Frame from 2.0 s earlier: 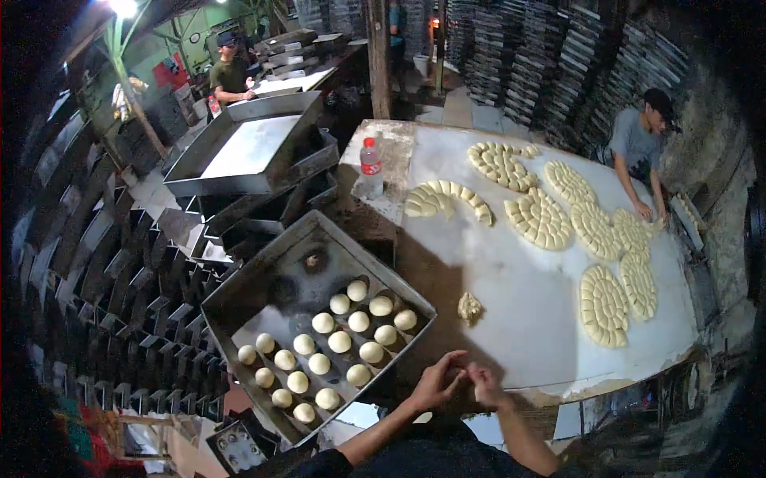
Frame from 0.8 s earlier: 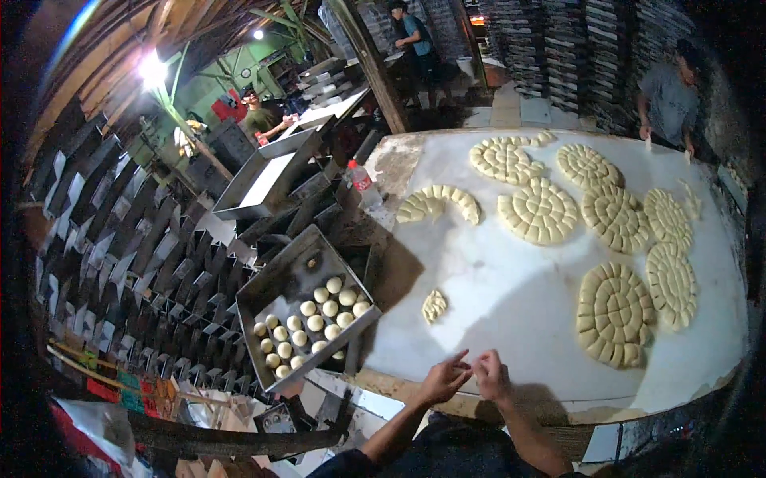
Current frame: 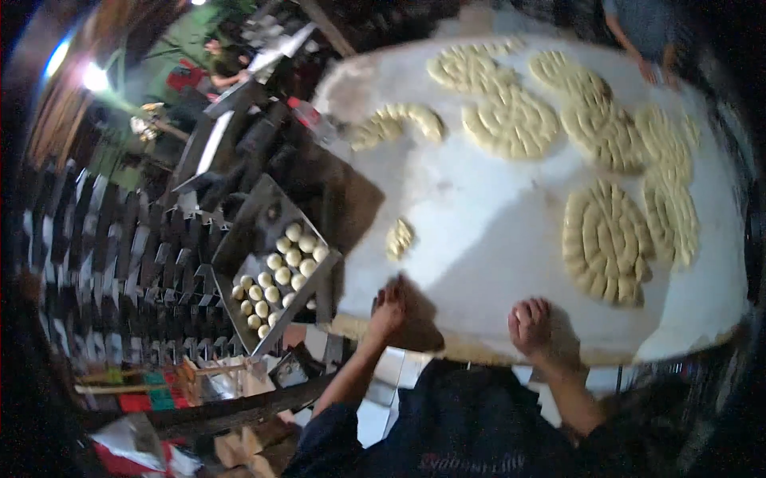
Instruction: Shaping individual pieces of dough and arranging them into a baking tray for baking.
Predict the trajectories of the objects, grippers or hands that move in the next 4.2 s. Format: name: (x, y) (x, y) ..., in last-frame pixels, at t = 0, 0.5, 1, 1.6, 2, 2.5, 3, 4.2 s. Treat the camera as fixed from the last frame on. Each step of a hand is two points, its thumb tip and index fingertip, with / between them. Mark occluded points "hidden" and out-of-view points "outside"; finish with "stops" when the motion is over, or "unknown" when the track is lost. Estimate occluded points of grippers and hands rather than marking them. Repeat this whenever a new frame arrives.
dough ball: (524, 320) (500, 311) (496, 294) (256, 250) (268, 252) stops
dough ball: hidden hidden hidden hidden hidden hidden (434, 207) (380, 269)
left hand: (404, 302)/(395, 279) (401, 301)/(397, 288) (416, 322)/(418, 308) (273, 269)/(268, 258) (261, 252)/(250, 224) (440, 129)/(435, 142) (438, 208)/(436, 212) (405, 264)/(394, 260)
right hand: (515, 311)/(520, 309) (496, 306)/(501, 301) (494, 288)/(495, 283) (251, 257)/(243, 242) (365, 232)/(372, 228) (524, 305)/(530, 308) (513, 284)/(519, 284) (524, 287)/(535, 281)

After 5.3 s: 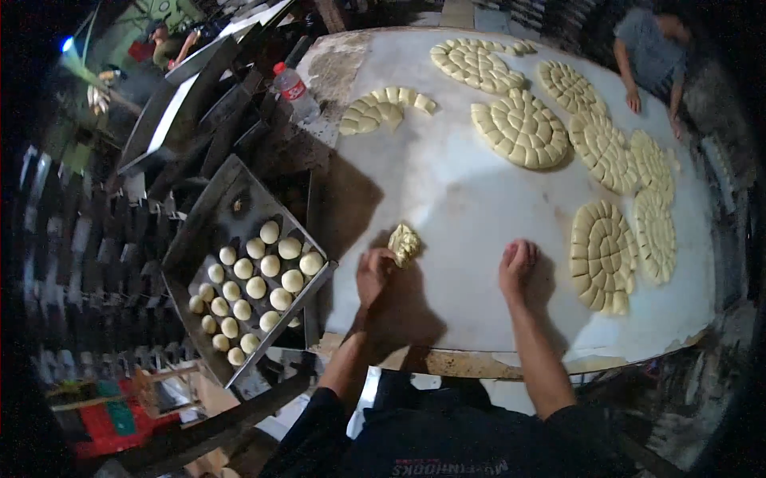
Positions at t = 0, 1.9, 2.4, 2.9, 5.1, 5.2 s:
dough ball: (377, 268) (382, 316) (381, 324) hidden (208, 315) (208, 315)
dough ball: (515, 257) (531, 332) (530, 315) (537, 308) (222, 268) (222, 268)
dough ball: hidden hidden hidden hidden (375, 236) (337, 280)
left hand: (392, 271)/(391, 259) (378, 308)/(377, 298) (385, 304)/(384, 296) (388, 358)/(403, 334) (374, 227)/(373, 236) (368, 266)/(368, 267)
right hand: (511, 254)/(515, 254) (528, 328)/(533, 323) (525, 311)/(528, 306) (534, 300)/(536, 300) (515, 289)/(518, 290) (463, 311)/(464, 313)

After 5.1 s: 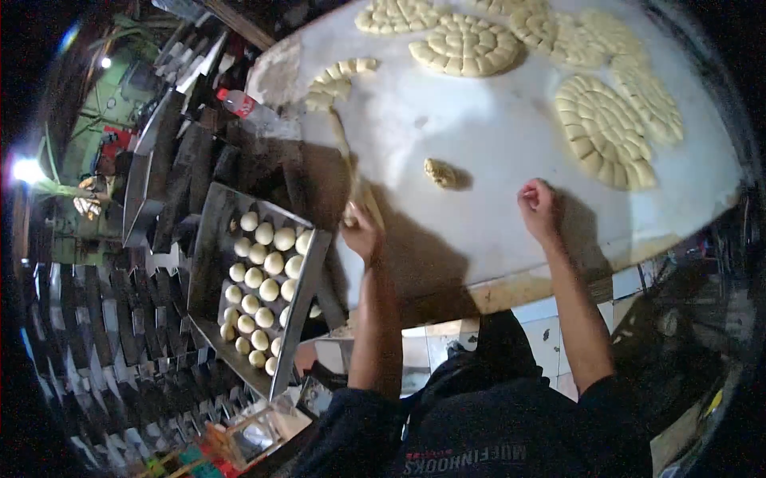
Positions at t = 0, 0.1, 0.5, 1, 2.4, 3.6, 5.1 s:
dough ball: (354, 215) (339, 271) (359, 305) (349, 266) (469, 236) (413, 382) (413, 277)
dough ball: hidden hidden (441, 263) (537, 233) (498, 233) (436, 374) (512, 220)
left hand: (348, 207)/(353, 217) (358, 245)/(361, 247) (358, 304)/(350, 297) (386, 261)/(363, 246) (487, 228)/(484, 207) (419, 393)/(419, 381) (431, 275)/(426, 261)
right hand: (508, 197)/(513, 196) (466, 244)/(470, 245) (437, 280)/(453, 251) (527, 227)/(533, 217) (494, 222)/(480, 217) (422, 394)/(431, 387) (499, 218)/(501, 213)

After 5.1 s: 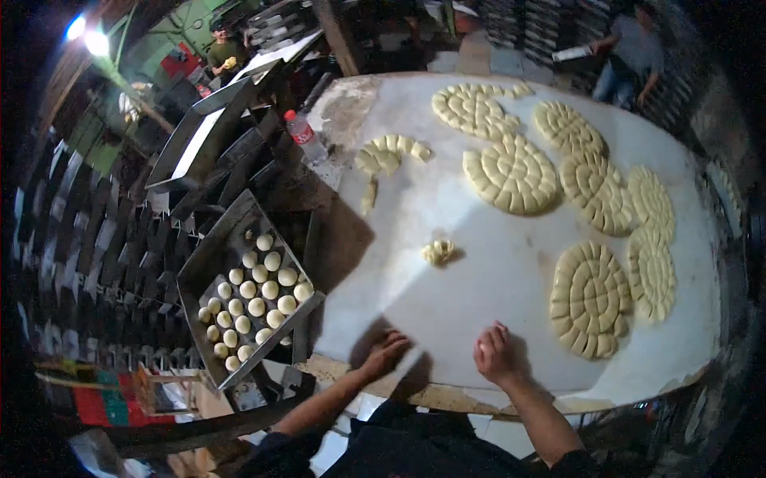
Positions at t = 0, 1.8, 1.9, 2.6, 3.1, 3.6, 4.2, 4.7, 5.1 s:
dough ball: (390, 347) hidden hidden (206, 294) stops
dough ball: (490, 348) hidden hidden (215, 287) stops
dough ball: hidden hidden hidden (382, 194) (406, 327) (375, 352) (373, 363) (371, 338) (313, 314)
dough ball: hidden hidden hidden hidden hidden (520, 348) (484, 375) (510, 347) (500, 332)
left hand: (405, 354)/(407, 342) (360, 173)/(358, 167) (363, 168)/(358, 163) (380, 176)/(392, 180) (405, 340)/(409, 326) (406, 336)/(401, 321) (388, 356)/(390, 340) (384, 331)/(384, 319) (408, 369)/(418, 355)
right hand: (480, 343)/(484, 340) (499, 340)/(503, 343) (506, 349)/(509, 352) (507, 334)/(509, 336) (430, 327)/(434, 322) (516, 351)/(522, 347) (478, 365)/(481, 359) (499, 332)/(503, 328) (481, 325)/(487, 325)

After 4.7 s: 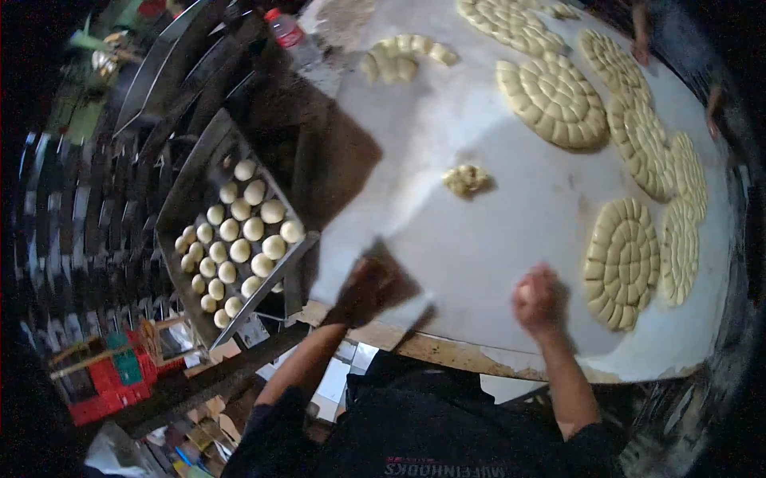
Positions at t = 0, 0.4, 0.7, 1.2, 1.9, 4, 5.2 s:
dough ball: (373, 277) (307, 251) (270, 235) (213, 209) (208, 201) stops
dough ball: (530, 295) (519, 279) (499, 271) (253, 191) (223, 185) stops
dough ball: hidden hidden hidden hidden (405, 97) (361, 247) (432, 262)
dough ball: hidden hidden hidden hidden hidden (523, 316) (502, 257)
left hand: (389, 268)/(389, 253) (415, 313)/(428, 296) (251, 296)/(251, 265) (215, 218)/(208, 193) (399, 95)/(392, 97) (389, 246)/(383, 230) (436, 270)/(443, 254)
right hand: (524, 281)/(529, 276) (505, 272)/(511, 271) (490, 259)/(486, 264) (208, 212)/(205, 199) (433, 94)/(437, 82) (528, 304)/(538, 300) (496, 245)/(501, 244)

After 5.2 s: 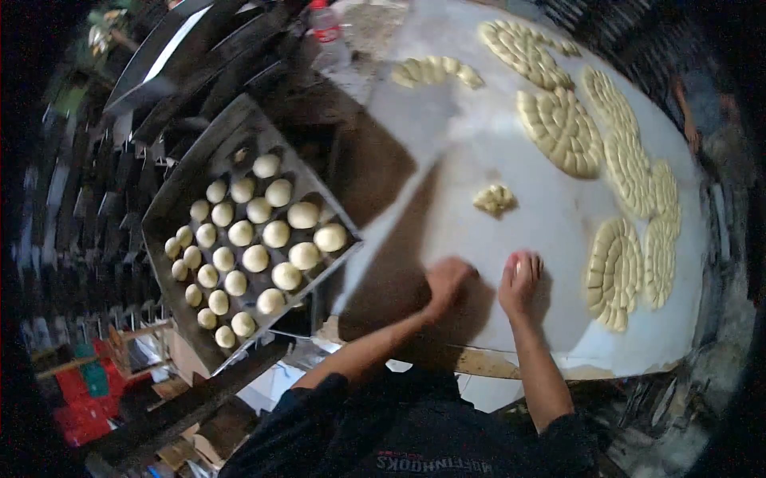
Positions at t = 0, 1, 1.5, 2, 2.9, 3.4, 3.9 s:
dough ball: (452, 277) (254, 162) hidden hidden (238, 166) stops
dough ball: (518, 271) (264, 155) stops
dough ball: hidden hidden (388, 71) (419, 174) (376, 310) (431, 307) (428, 293)
dough ball: hidden hidden hidden hidden (554, 347) (511, 323) (525, 304)
left hand: (457, 285)/(464, 269) (262, 152)/(261, 122) (404, 80)/(399, 63) (422, 178)/(417, 169) (377, 315)/(366, 305) (441, 311)/(449, 298) (441, 296)/(443, 287)
right hand: (515, 260)/(518, 260) (340, 165)/(339, 150) (547, 317)/(548, 322) (561, 278)/(564, 284) (557, 347)/(562, 338) (506, 320)/(510, 316) (522, 298)/(525, 295)

